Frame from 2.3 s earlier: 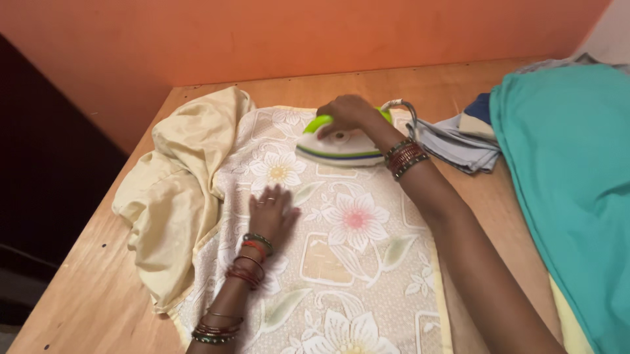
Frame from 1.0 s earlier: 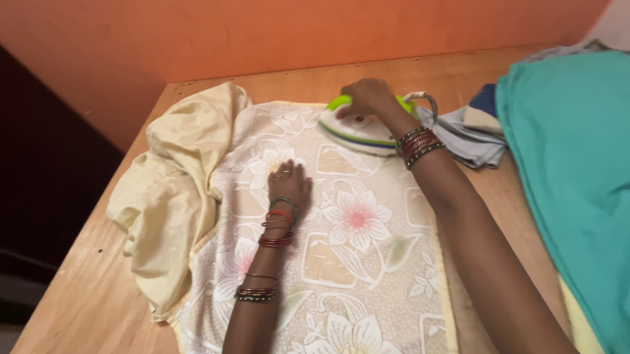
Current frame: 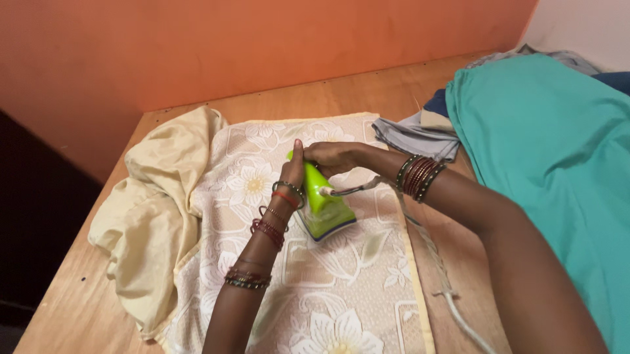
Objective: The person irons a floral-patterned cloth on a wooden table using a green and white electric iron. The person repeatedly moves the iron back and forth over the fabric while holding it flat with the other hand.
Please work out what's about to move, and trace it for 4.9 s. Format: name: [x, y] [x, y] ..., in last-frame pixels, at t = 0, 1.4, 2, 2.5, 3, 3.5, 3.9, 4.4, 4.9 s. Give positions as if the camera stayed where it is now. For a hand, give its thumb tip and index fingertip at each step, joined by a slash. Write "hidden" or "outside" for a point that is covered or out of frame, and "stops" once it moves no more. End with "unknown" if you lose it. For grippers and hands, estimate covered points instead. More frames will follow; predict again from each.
green and white electric iron: [321, 197] [298, 152] [321, 145] [330, 176] [323, 130] [333, 159] [333, 129] [335, 152] [337, 130]
floral-patterned cloth: [300, 251] [300, 251] [300, 251] [300, 251] [297, 223] [297, 229] stops
light grey-blue garment: [418, 138] [418, 138] [416, 136] [419, 127] [422, 119] stops
left hand: [298, 140]/[313, 160] [320, 125]/[296, 123] [348, 126]/[324, 120] [356, 157]/[331, 149] [345, 106]/[322, 105] [359, 139]/[335, 134] [358, 106]/[336, 101] [359, 133]/[338, 130] [362, 110]/[342, 101]
right hand: [299, 157]/[295, 173] [369, 132]/[365, 124] [377, 131]/[375, 123] [373, 131]/[369, 119] [371, 117]/[377, 111] [369, 110]/[371, 106] [371, 113]/[382, 100] [370, 112]/[383, 98] [374, 110]/[389, 96]

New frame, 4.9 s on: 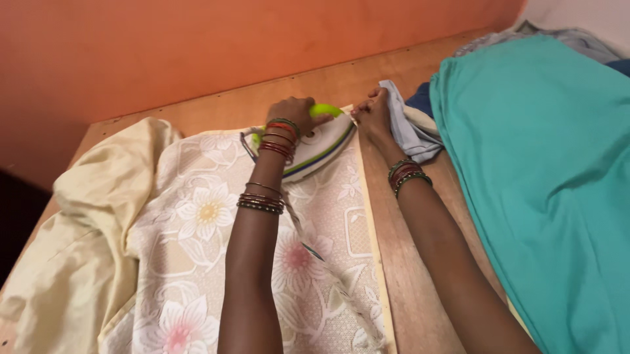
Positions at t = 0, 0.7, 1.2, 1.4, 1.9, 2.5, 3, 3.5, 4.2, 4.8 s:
green and white electric iron: [308, 143] [307, 172] [305, 136] [305, 146] [303, 181] [262, 148] [222, 164] [303, 152] [218, 164] [311, 152]
left hand: [335, 120]/[312, 108] [334, 151]/[311, 141] [331, 107]/[308, 104] [334, 116]/[310, 112] [333, 153]/[306, 146] [286, 112]/[262, 116] [240, 126]/[216, 134] [323, 117]/[301, 119] [232, 127]/[210, 134] [332, 115]/[313, 116]

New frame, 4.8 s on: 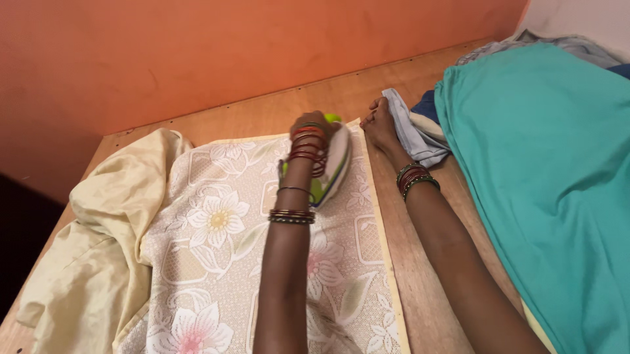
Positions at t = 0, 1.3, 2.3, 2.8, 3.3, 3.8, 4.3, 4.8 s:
green and white electric iron: [320, 160] [285, 189] [306, 184] [288, 151] [312, 237] [290, 171] [276, 163] [294, 245]
floral-patterned cloth: [278, 267] [275, 269] [279, 282] stops
left hand: [340, 124]/[321, 126] [303, 150]/[285, 154] [239, 203]/[226, 191] [239, 205]/[225, 192] [241, 208]/[230, 196] [242, 209]/[229, 198] [225, 199]/[224, 197] [215, 210]/[210, 213]
right hand: [362, 122]/[372, 108] [360, 123]/[370, 107] [286, 168]/[274, 136] [267, 147]/[262, 123] [296, 242]/[294, 209] [261, 166]/[279, 145] [245, 162]/[257, 138] [273, 253]/[272, 216]

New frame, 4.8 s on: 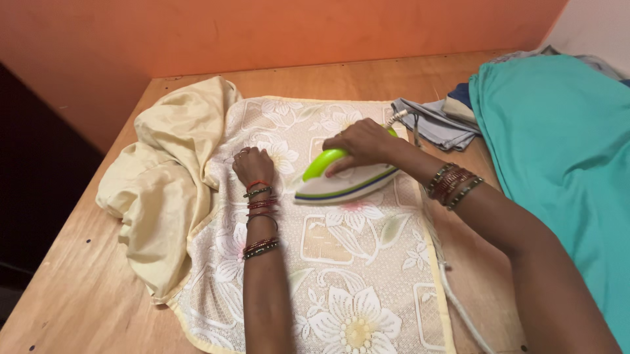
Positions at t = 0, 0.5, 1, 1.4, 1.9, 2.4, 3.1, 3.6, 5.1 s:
green and white electric iron: [346, 176] [315, 133] [298, 106] [301, 130] [342, 196] [375, 149] [360, 151] [393, 217] [377, 146]
floral-patterned cloth: [320, 218] [320, 218] [320, 218] [320, 218] [320, 218] [320, 218] [320, 218] [320, 218] [314, 165]
left hand: [264, 152]/[257, 154] [255, 148]/[255, 151] [250, 146]/[252, 147] [232, 139]/[240, 143] [260, 150]/[253, 147] [269, 157]/[258, 152] [268, 154]/[255, 146] [320, 158]/[318, 156] [331, 144]/[329, 131]
right hand: [330, 178]/[329, 151] [290, 129]/[299, 108] [270, 95]/[287, 80] [273, 128]/[281, 105] [328, 203]/[326, 176] [356, 147]/[362, 126] [340, 148]/[348, 130] [374, 218]/[382, 191] [360, 146]/[367, 124]

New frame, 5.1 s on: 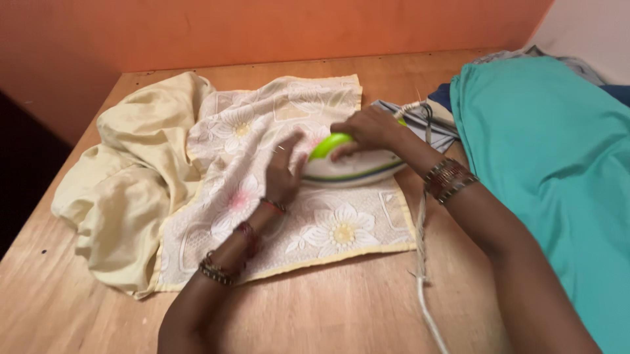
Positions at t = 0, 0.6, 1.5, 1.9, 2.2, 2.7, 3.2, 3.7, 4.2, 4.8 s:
green and white electric iron: [352, 160] [364, 183] [355, 165] [372, 203] [368, 186] [375, 212] [350, 180] [321, 122] [316, 162] [360, 267]
floral-patterned cloth: [285, 182] [291, 196] [293, 206] [293, 200] [292, 194] stops
left hand: [304, 159]/[302, 145] [384, 310]/[399, 275] [400, 267]/[397, 264] [386, 285]/[392, 276] [295, 167]/[296, 174] [280, 180]/[278, 171] [261, 181]/[264, 168] [259, 182]/[260, 163] [244, 160]/[249, 156] [266, 181]/[259, 181]
right hand: [334, 161]/[342, 136] [343, 182]/[349, 157] [341, 163]/[346, 144] [353, 206]/[353, 178] [352, 185]/[353, 159] [358, 217]/[359, 193] [324, 182]/[335, 152] [297, 116]/[311, 96] [293, 164]/[301, 136] [344, 274]/[343, 234]

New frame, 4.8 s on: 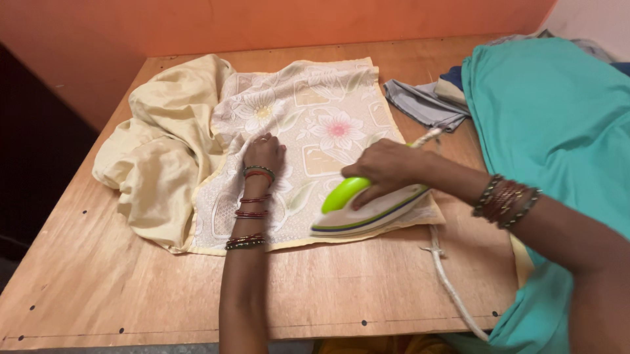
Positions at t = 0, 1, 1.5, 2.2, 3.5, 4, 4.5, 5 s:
green and white electric iron: [370, 206] [321, 118] [364, 110] [377, 152] [339, 112] [329, 99] [314, 115] [297, 96]
left hand: [282, 145]/[275, 145] [253, 126]/[262, 132] [267, 137]/[267, 135] [267, 138]/[266, 135] [350, 191]/[346, 160] stops
right hand: [356, 211]/[355, 180] [299, 117]/[306, 94] [348, 104]/[355, 88] [363, 149]/[365, 126] [317, 111]/[323, 87] [302, 93]/[316, 77] [291, 115]/[298, 93] [271, 92]/[285, 72]

